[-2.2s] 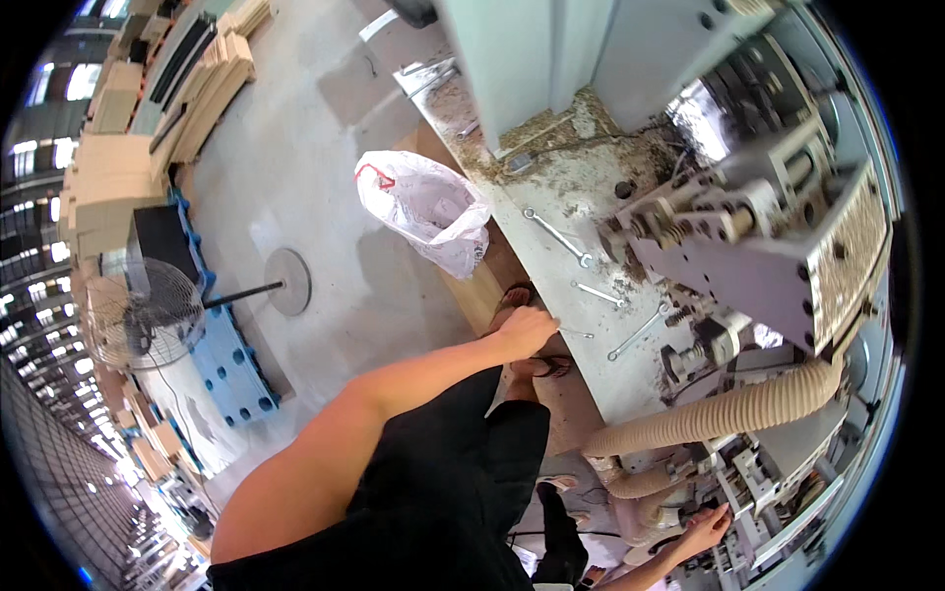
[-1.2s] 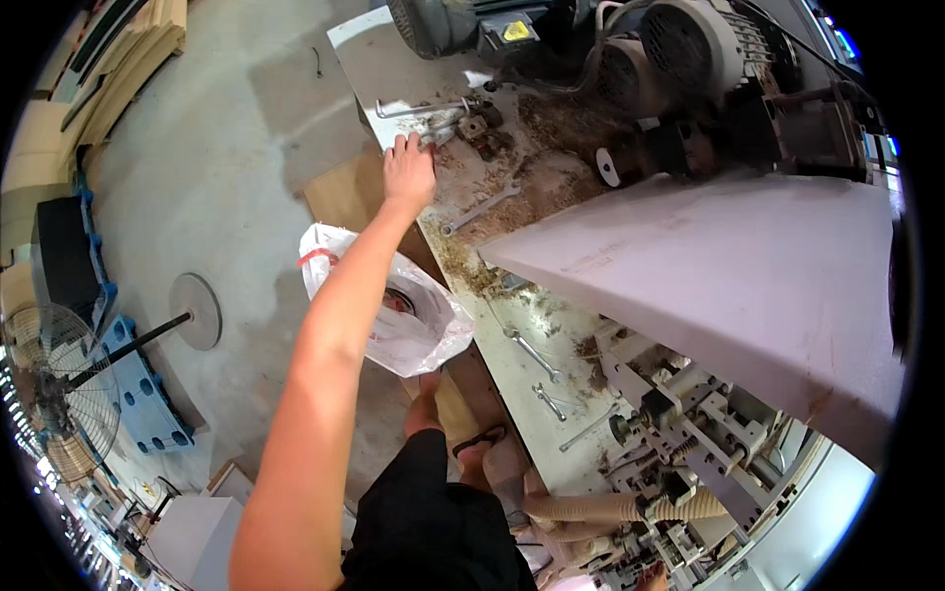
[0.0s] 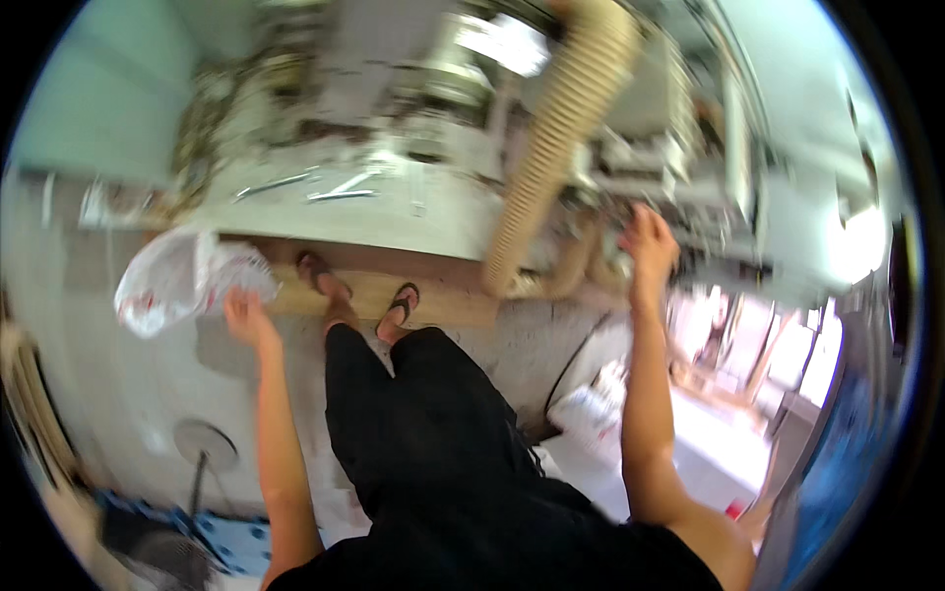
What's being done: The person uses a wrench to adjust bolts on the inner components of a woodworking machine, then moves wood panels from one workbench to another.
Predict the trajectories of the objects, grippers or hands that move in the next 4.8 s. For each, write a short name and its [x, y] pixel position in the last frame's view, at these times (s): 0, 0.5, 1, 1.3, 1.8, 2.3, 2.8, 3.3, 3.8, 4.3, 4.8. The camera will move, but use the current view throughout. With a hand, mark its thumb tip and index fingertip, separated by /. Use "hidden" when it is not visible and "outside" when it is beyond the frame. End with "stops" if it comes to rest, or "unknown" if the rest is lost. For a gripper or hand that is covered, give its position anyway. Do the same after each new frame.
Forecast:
left hand: [249, 293]/[240, 285] [479, 347]/[477, 343] [573, 371]/[561, 370] [490, 342]/[494, 315] [525, 355]/[511, 352] [591, 346]/[578, 341] [617, 349]/[607, 344] [638, 377]/[630, 374] [635, 400]/[627, 397] [586, 443]/[577, 440] [555, 444]/[545, 441]
right hand: [637, 216]/[630, 219] [520, 394]/[526, 379] [493, 434]/[492, 434] [526, 429]/[523, 428] [593, 414]/[591, 414] [606, 403]/[603, 402] [598, 406]/[595, 406] [642, 394]/[640, 394] [645, 379]/[644, 379] [635, 390]/[634, 390] [608, 393]/[607, 393]

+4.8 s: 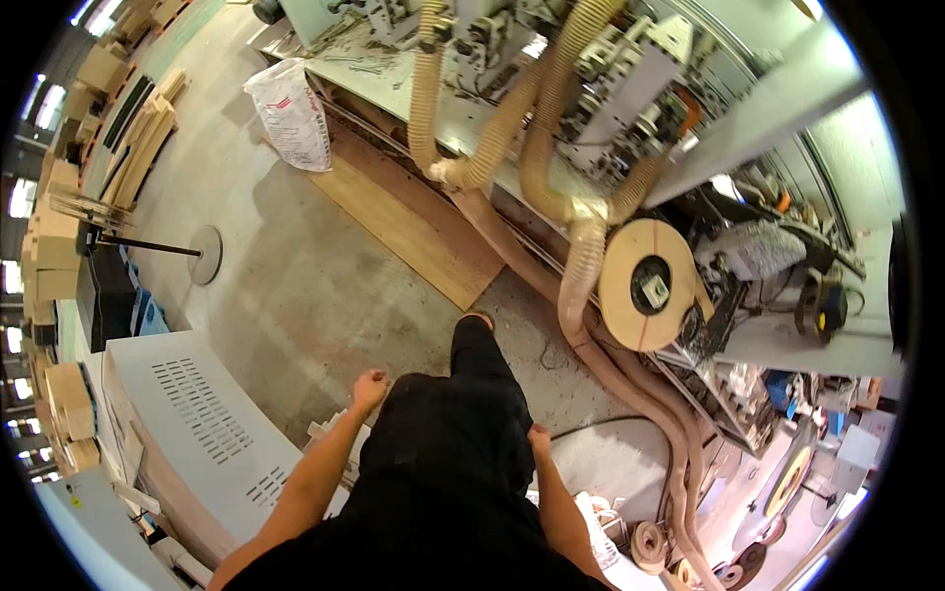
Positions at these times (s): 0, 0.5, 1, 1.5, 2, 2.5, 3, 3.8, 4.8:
left hand: [388, 380]/[384, 373] [304, 324]/[305, 326] [251, 244]/[253, 253] [221, 172]/[221, 173] [171, 184]/[174, 183] [160, 114]/[161, 117] [157, 105]/[160, 107] outside outside
right hand: [528, 424]/[526, 425] [484, 271]/[483, 274] [393, 151]/[394, 155] [341, 107]/[341, 110] [222, 82]/[226, 84] [223, 16]/[230, 3] [221, 16]/[231, 3] [230, 1]/outside outside

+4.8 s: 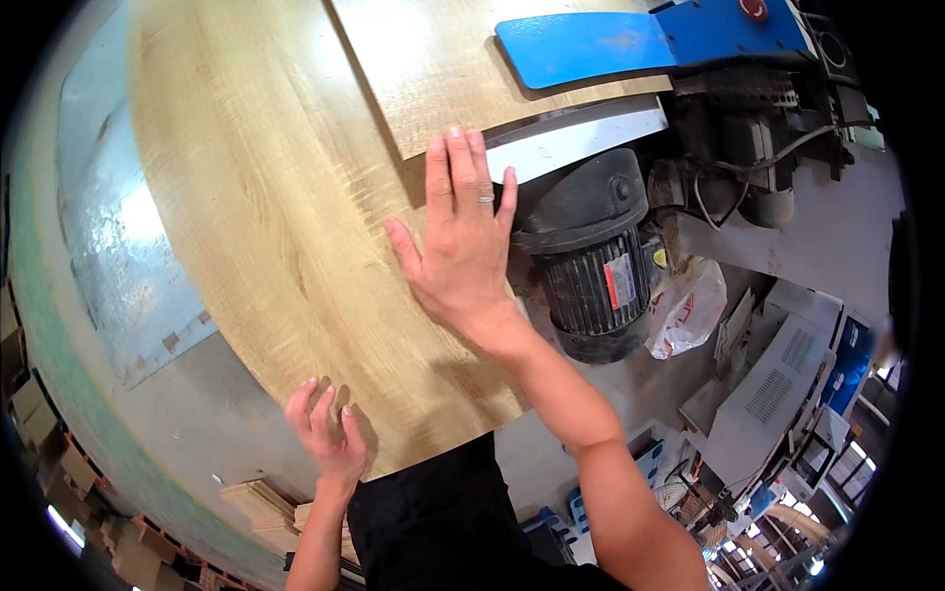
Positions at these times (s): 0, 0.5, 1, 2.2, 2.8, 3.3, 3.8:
light oak wood panel: [472, 59] [436, 28] [436, 28] hidden hidden hidden hidden
left hand: [346, 410]/[333, 391] [353, 401]/[339, 377] [365, 397]/[346, 369] [411, 538]/[413, 531] [613, 563]/[622, 558] outside [701, 577]/[705, 580]
right hand: [396, 226]/[439, 146] [457, 240]/[480, 192] [430, 399]/[428, 372] [520, 549]/[531, 543] [582, 567]/[585, 564] outside outside

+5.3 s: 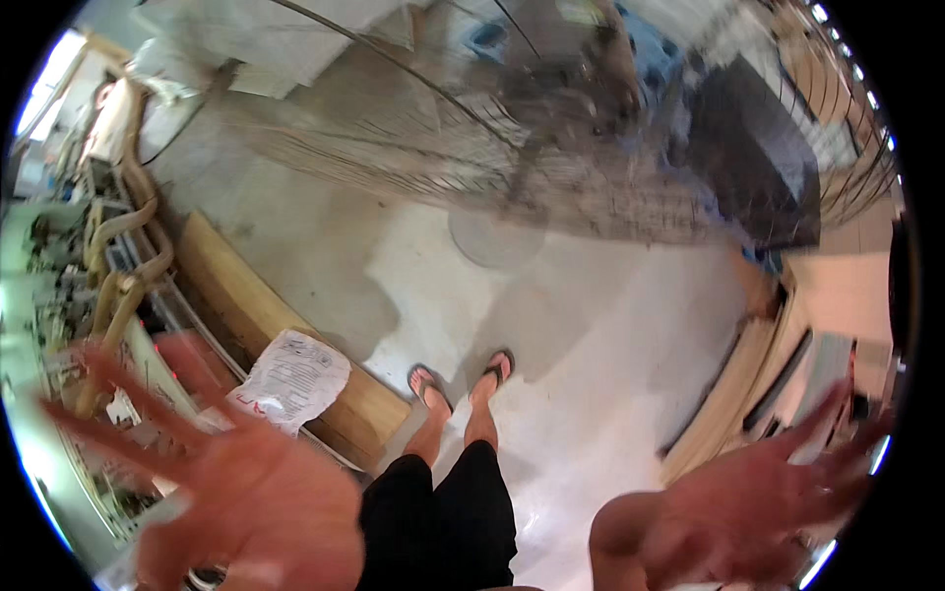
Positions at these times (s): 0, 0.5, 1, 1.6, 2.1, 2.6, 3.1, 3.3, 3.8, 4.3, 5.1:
left hand: [355, 473]/[265, 408] [221, 511]/[244, 458] [216, 419]/[205, 401] [202, 408]/[209, 408] [236, 372]/[248, 373] [162, 415]/[165, 412] [165, 383]/[171, 383] [175, 394]/[181, 392] [160, 387]/[166, 386] [177, 395]/[182, 394] [176, 392]/[181, 390]
right hand: [715, 446]/[769, 407] [363, 454]/[343, 412] [81, 406]/[104, 428] [244, 213]/[247, 205] [146, 287]/[151, 284] [138, 242]/[144, 240] [130, 261]/[135, 260] [135, 253]/[140, 252] [147, 262]/[153, 259] [143, 267]/[148, 267] [135, 273]/[140, 272]

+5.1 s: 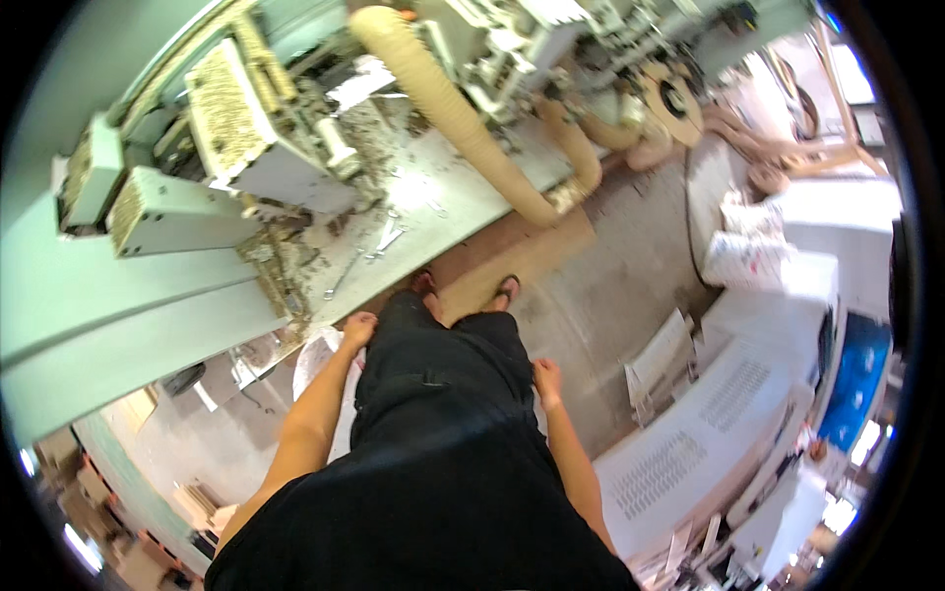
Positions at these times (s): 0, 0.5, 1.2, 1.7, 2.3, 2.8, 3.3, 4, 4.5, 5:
left hand: [376, 318]/[376, 317] [389, 306]/[388, 306] [390, 312]/[389, 311] [389, 301]/[389, 300] [386, 310]/[387, 311] [426, 395]/[423, 391] [445, 474]/[444, 471] [388, 525]/[392, 527] [337, 559]/[337, 556] [238, 530]/[241, 528]
right hand: [534, 362]/[530, 364] [543, 364]/[539, 365] [546, 365]/[544, 364] [540, 364]/[537, 366] [553, 340]/[547, 344] [604, 291]/[600, 289] [526, 289]/[520, 290] [455, 422]/[456, 417] [276, 472]/[277, 466] [209, 485]/[211, 479]

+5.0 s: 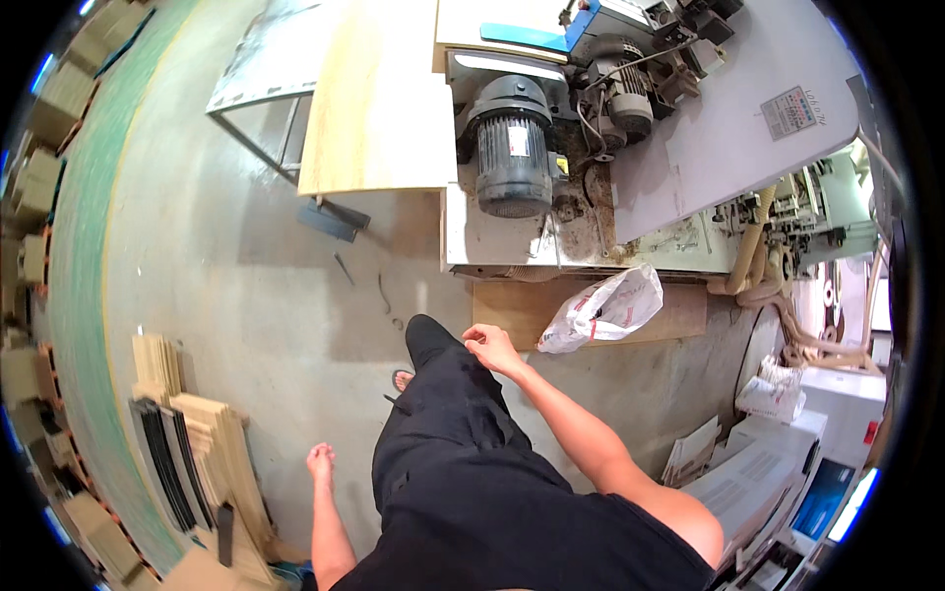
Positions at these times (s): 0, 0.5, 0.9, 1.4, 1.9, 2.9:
left hand: [326, 444]/[329, 443] [293, 350]/[296, 354] [273, 303]/[276, 308] [265, 286]/[268, 290] [259, 303]/[262, 305] [166, 244]/[169, 230]
right hand: [469, 339]/[467, 333] [443, 64]/[456, 46] [448, 62]/[466, 42] [443, 56]/[464, 43] [392, 68]/[401, 61] [166, 195]/[169, 185]

